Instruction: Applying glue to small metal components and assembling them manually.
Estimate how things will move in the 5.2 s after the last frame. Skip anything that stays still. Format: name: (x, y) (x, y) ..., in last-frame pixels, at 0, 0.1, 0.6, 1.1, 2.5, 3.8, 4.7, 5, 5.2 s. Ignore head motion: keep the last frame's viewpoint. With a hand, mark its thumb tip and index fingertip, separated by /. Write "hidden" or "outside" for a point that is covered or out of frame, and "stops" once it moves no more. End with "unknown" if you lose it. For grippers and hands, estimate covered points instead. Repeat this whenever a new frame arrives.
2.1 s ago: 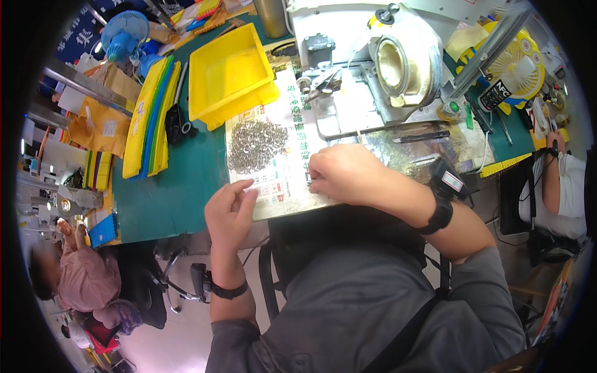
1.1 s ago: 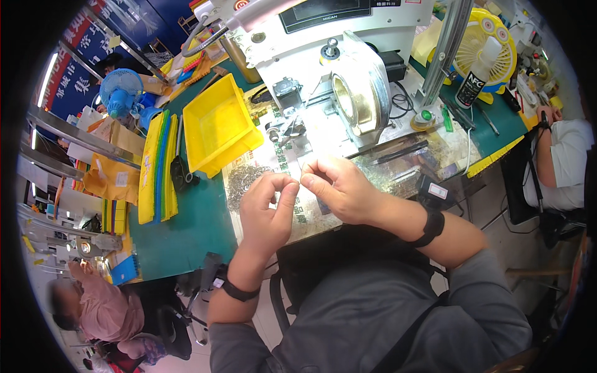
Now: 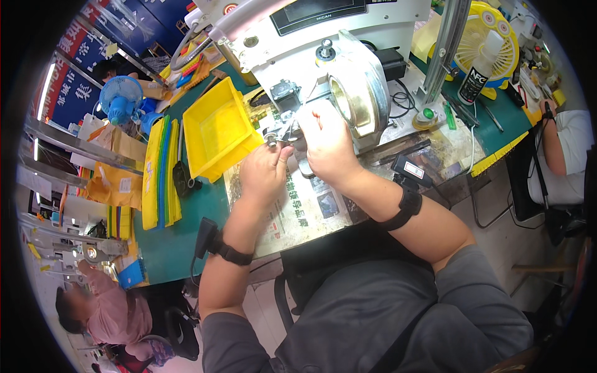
thin clear fishing line: hidden hidden hidden (457, 35) (442, 24) (439, 24) (408, 82) (409, 92) (413, 81)
left hand: (291, 149)/(284, 152) (288, 148)/(281, 150) (280, 154)/(271, 157) (262, 178)/(249, 158) (279, 206)/(276, 192) (291, 211)/(292, 195) (304, 216)/(306, 202) (370, 161)/(372, 139) (405, 117)/(400, 108)
right hand: (303, 121)/(301, 122) (303, 123)/(299, 122) (301, 129)/(303, 120) (461, 40)/(460, 45) (450, 23)/(442, 25) (428, 28)/(426, 30) (399, 109)/(407, 110) (393, 138)/(399, 137) (389, 141)/(394, 140)

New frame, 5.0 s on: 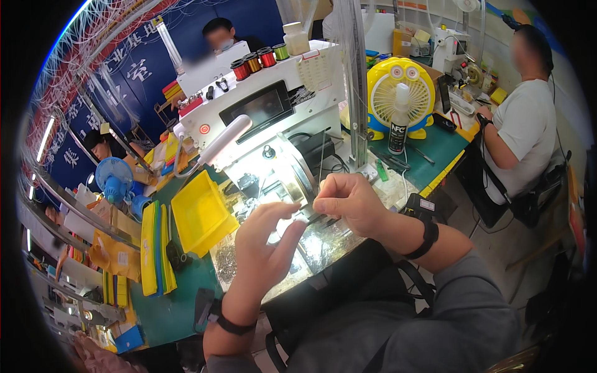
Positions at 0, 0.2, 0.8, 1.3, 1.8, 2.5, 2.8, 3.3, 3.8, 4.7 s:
thin clear fishing line: (321, 171) (319, 164) (311, 162) (320, 170) (319, 209) (318, 255) (317, 272) (308, 165) (295, 198) (260, 206)
left hand: (298, 223)/(298, 209) (315, 190)/(313, 184) (309, 187)/(308, 183) (307, 185)/(306, 183) (317, 295)/(323, 295) (312, 286)/(310, 282) (310, 282)/(312, 279) (294, 242)/(287, 232) (296, 205)/(289, 196) (225, 223)/(231, 227)
right hand: (315, 205)/(321, 203) (311, 207)/(316, 206) (314, 163)/(309, 164) (331, 155)/(329, 156) (344, 250)/(341, 238) (362, 279)/(338, 245) (324, 276)/(320, 269) (312, 162)/(310, 165) (299, 182)/(294, 178) (304, 162)/(307, 160)

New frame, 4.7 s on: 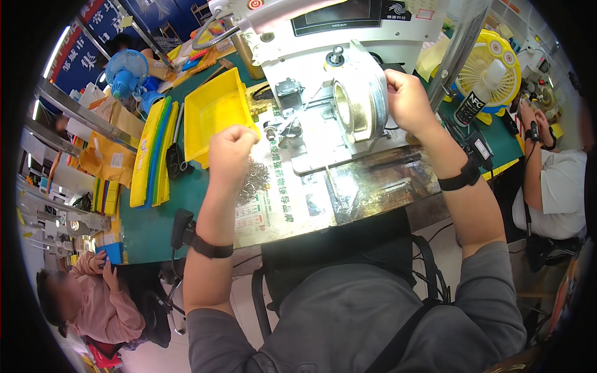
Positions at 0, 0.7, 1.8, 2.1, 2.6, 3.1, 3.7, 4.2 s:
thin clear fishing line: (298, 121) (371, 110) hidden hidden (293, 127) (298, 121) (303, 114) (305, 127)
left hand: (248, 131)/(253, 138) (258, 137)/(260, 145) (258, 140)/(264, 148) (263, 144)/(266, 150) (289, 145)/(282, 149) (290, 157)/(280, 152) (285, 103)/(291, 98) (304, 142)/(305, 142)
right hand: (369, 88)/(373, 88) (464, 91)/(465, 94) (488, 207)/(490, 204) (436, 196)/(436, 190) (303, 121)/(300, 126) (311, 127)/(306, 126) (309, 119)/(311, 129) (312, 130)/(304, 133)

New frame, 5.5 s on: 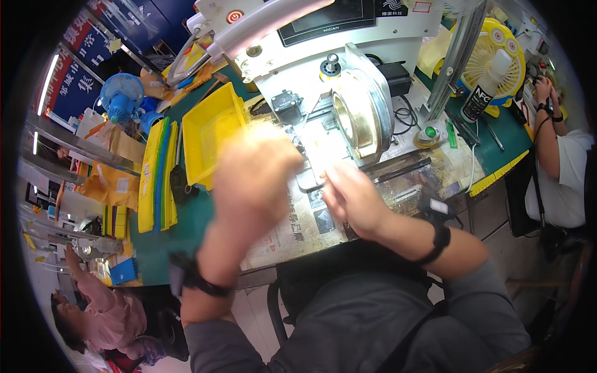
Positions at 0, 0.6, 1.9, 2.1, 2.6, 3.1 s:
thin wooden glue applicator stick: hidden (332, 191) (340, 181) (337, 189) stops
left hand: (291, 166)/(296, 157) (312, 183)/(311, 182) (306, 198)/(308, 195) (307, 198)/(308, 196) (302, 202)/(304, 200) (244, 187)/(242, 184)
right hand: (322, 170)/(319, 181) (343, 209)/(339, 196) (344, 201)/(340, 185) (358, 208)/(358, 182) (406, 161)/(423, 120) (408, 159)/(422, 123)

